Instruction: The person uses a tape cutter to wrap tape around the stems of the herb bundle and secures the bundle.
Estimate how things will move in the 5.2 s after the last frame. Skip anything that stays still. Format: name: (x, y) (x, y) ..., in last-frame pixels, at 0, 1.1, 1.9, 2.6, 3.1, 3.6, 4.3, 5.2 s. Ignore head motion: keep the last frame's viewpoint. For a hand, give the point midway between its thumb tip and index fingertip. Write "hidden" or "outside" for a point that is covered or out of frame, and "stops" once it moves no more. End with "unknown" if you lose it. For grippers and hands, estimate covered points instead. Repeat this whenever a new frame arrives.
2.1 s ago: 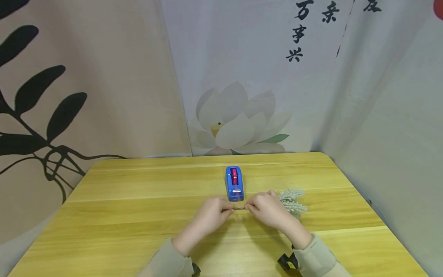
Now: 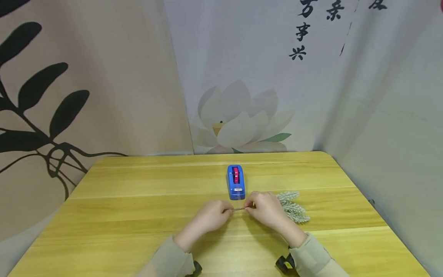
pale green herb bundle: (284, 207) (282, 201) (283, 200) (284, 199) (285, 198) (285, 200) (285, 202) (282, 197)

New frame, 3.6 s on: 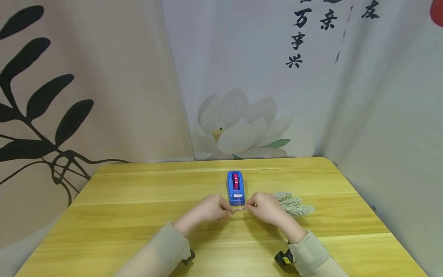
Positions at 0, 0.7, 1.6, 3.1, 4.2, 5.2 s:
left hand: (228, 214) (230, 212) (229, 210) (230, 206) (227, 208) (227, 204)

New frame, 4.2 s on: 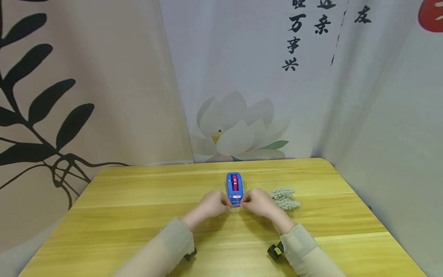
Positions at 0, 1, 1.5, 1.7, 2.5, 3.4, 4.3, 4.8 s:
left hand: (226, 209) (226, 205) (226, 180) stops

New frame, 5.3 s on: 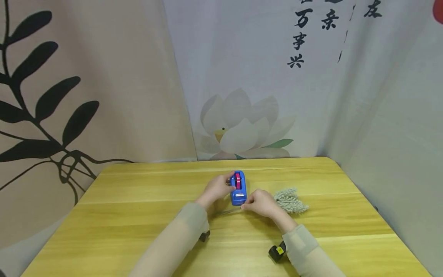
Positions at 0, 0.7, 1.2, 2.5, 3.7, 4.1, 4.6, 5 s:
pale green herb bundle: (282, 202) (284, 197) (284, 197) (285, 195) (284, 190) stops
left hand: (231, 179) (225, 197) (227, 199) (226, 195) stops
right hand: (239, 208) (239, 199) (240, 198) (242, 194) (240, 192) (240, 188) (239, 189) (242, 195)

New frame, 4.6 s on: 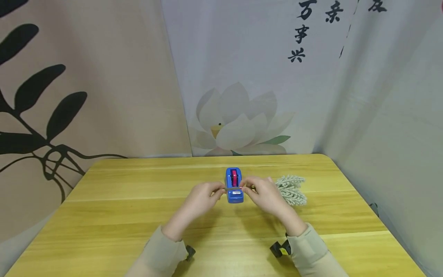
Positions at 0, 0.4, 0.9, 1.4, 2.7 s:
pale green herb bundle: (282, 190) (281, 191) (287, 192) (290, 199) (287, 208)
left hand: (222, 192) (223, 193) (222, 194) (220, 206) (211, 219)
right hand: (237, 188) (239, 194) (241, 191) (250, 205) (245, 213)

